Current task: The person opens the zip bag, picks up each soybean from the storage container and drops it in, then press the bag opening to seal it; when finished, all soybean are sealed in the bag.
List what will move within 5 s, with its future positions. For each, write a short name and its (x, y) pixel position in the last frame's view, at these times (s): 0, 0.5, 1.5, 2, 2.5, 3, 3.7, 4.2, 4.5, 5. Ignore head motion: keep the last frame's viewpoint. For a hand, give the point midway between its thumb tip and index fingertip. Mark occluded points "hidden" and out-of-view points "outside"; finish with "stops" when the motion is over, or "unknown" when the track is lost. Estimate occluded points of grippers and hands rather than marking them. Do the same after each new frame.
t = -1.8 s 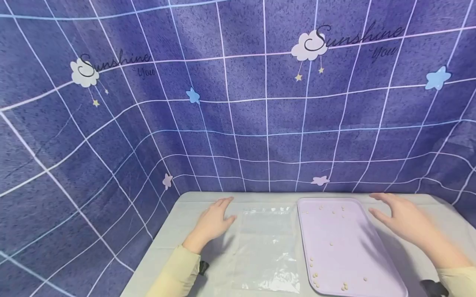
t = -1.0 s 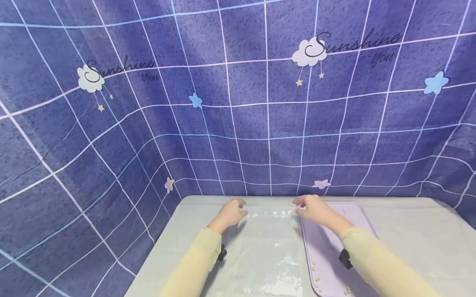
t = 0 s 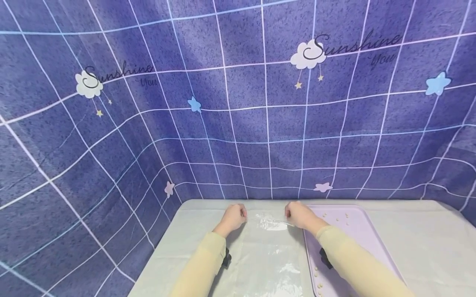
clear plastic zip bag: (266, 256) (269, 254) (273, 269) (274, 269) (274, 269) (276, 268) (278, 268) (280, 252) (278, 259) (280, 260)
left hand: (240, 217) (241, 211) (262, 224) (263, 224) (263, 225) (267, 228) (267, 233) (258, 236) (257, 228) (266, 225)
right hand: (283, 219) (287, 219) (285, 240) (283, 242) (279, 241) (266, 228) (273, 230) (282, 222) (278, 224) (276, 224)

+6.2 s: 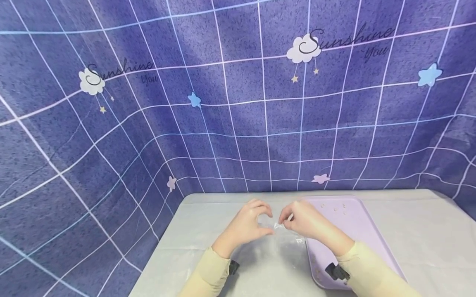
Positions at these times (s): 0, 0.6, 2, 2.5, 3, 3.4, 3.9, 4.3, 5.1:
soybean: hidden hidden hidden (329, 242) (318, 254) (315, 227) (279, 205) hidden hidden
left hand: (268, 225) (267, 216) (263, 212) (262, 211) (262, 211) (262, 210) (265, 210) (265, 209) (260, 211)
right hand: (278, 221) (279, 214) (331, 238) (328, 241) (319, 258) (311, 229) (276, 205) (277, 201) (331, 208)

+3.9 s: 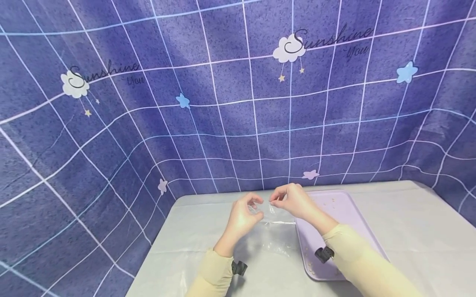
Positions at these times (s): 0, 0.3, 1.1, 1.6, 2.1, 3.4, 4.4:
soybean: hidden hidden (325, 201) (316, 198) (275, 200) hidden hidden
soybean: hidden hidden hidden hidden hidden (301, 205) (270, 198)
right hand: (267, 202) (269, 199) (320, 203) (309, 197) (272, 201) (296, 206) (267, 199)

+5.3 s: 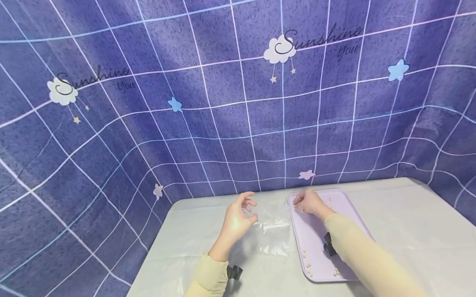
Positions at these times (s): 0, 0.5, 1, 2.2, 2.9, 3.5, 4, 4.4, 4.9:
soybean: (295, 205) (293, 206) (270, 198) hidden hidden hidden hidden hidden hidden
soybean: hidden hidden hidden (309, 200) (287, 201) (262, 203) hidden hidden hidden
right hand: (290, 206) (290, 205) (266, 198) (304, 200) unknown

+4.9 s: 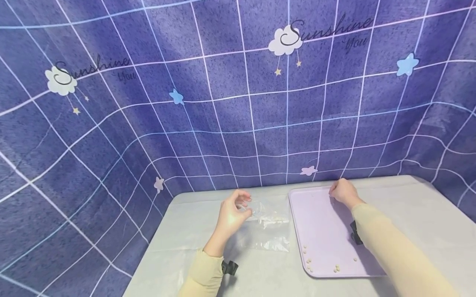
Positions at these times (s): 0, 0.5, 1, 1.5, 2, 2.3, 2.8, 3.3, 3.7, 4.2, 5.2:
soybean: (330, 195) (299, 181) (265, 196) hidden hidden hidden hidden hidden hidden hidden hidden
soybean: (305, 247) (305, 247) (305, 247) (305, 247) (302, 247) (301, 248) (301, 248) (274, 206) (264, 201) hidden hidden
right hand: (327, 194) (295, 182) (263, 196) (296, 225) (297, 248) (299, 250) (301, 251) (274, 210) (263, 202) (288, 218) (303, 263)

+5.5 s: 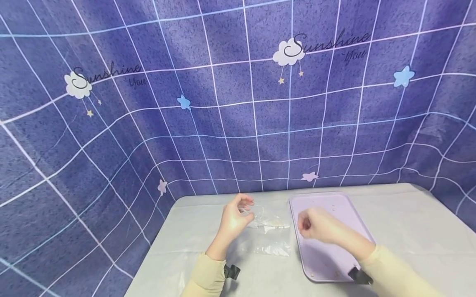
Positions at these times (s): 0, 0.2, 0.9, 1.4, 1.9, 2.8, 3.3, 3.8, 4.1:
soybean: (301, 230) (282, 209) hidden hidden hidden hidden hidden hidden hidden
soybean: hidden (328, 261) (328, 261) (323, 263) (321, 248) (266, 204) hidden hidden hidden
soybean: hidden (312, 276) (312, 276) (312, 276) (312, 276) (312, 276) (312, 276) (309, 274) (307, 262)
right hand: (296, 234) (280, 212) (284, 212) (319, 267) (316, 248) (265, 208) (311, 267) (305, 275) (303, 261)

